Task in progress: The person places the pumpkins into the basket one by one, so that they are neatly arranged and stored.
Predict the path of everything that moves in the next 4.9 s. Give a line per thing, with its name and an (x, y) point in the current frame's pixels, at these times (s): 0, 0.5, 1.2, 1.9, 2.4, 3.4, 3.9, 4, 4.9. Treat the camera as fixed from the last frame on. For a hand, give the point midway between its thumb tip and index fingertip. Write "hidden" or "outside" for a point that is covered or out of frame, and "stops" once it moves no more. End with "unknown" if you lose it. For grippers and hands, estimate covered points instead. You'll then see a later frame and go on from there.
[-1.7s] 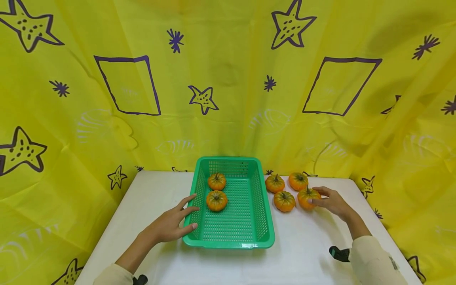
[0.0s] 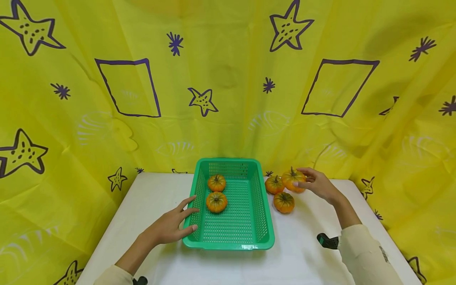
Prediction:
small orange pumpkin: (294, 180) (287, 175) (273, 170) (262, 170) (253, 169) (240, 175) (235, 177) (234, 177) (231, 189)
right hand: (299, 177) (293, 172) (280, 167) (267, 166) (258, 166) (245, 171) (240, 173) (239, 174) (235, 185)

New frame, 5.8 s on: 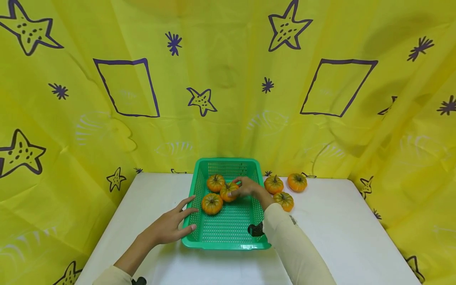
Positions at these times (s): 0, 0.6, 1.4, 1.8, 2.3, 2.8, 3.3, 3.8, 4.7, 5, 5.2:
small orange pumpkin: (229, 192) (228, 195) (226, 195) (224, 196) (223, 196) (220, 197) (217, 197) (214, 198) stops
small orange pumpkin: (212, 203) (210, 206) (210, 208) (210, 210) (210, 212) (210, 213) (209, 215) stops
right hand: (233, 189) (233, 193) (232, 192) (229, 194) (229, 195) (226, 195) (224, 195) stops

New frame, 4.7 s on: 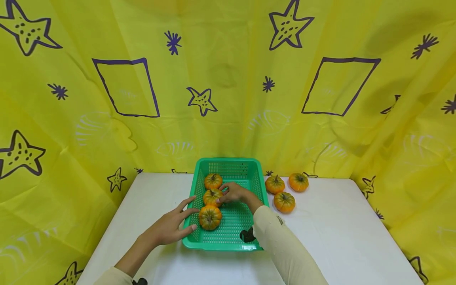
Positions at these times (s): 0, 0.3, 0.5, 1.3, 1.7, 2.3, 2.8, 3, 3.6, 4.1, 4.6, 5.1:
right hand: (221, 197) (220, 196) (222, 196) (225, 206) (221, 212) (220, 212) (221, 215) (222, 215) (219, 217) (219, 217) (219, 207) (232, 187)

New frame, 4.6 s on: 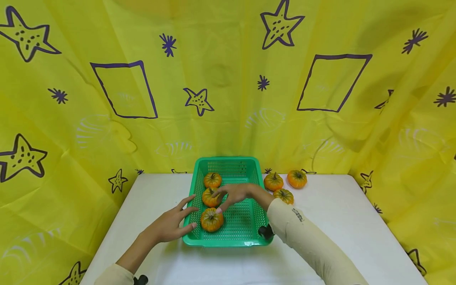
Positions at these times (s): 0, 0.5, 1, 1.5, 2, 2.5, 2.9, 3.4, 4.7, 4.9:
small orange pumpkin: (284, 198) (284, 198) (284, 198) (284, 198) (284, 198) (283, 199) (284, 199) (286, 197) (265, 171) (260, 169)
right hand: (218, 205) (230, 185) (263, 172) (284, 178) (287, 191) (284, 196) (284, 197) (287, 194) (268, 168) (265, 166)

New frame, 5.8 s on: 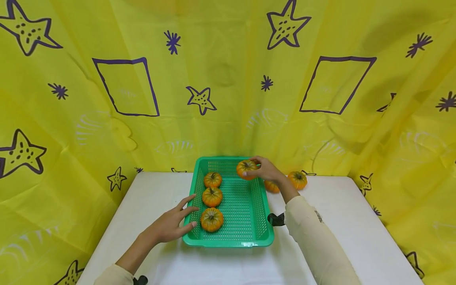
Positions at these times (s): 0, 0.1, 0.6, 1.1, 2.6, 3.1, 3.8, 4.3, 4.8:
small orange pumpkin: (247, 169) (244, 169) (235, 172) (234, 176) (235, 183) stops
right hand: (249, 167) (247, 167) (239, 169) (236, 173) (240, 181) (239, 180) (239, 180) (239, 175) (237, 165)

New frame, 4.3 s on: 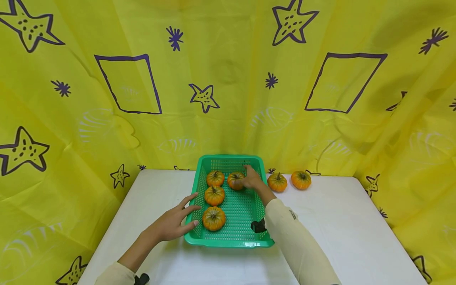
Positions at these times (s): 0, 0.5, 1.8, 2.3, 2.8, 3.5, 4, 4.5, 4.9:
small orange pumpkin: (301, 180) (301, 180) (301, 180) (301, 180) (301, 179) (301, 180) (302, 182) (298, 175) (288, 169)
right hand: (242, 174) (240, 165) (292, 168) (307, 171) (308, 175) (307, 178) (306, 178) (302, 172) (292, 166)

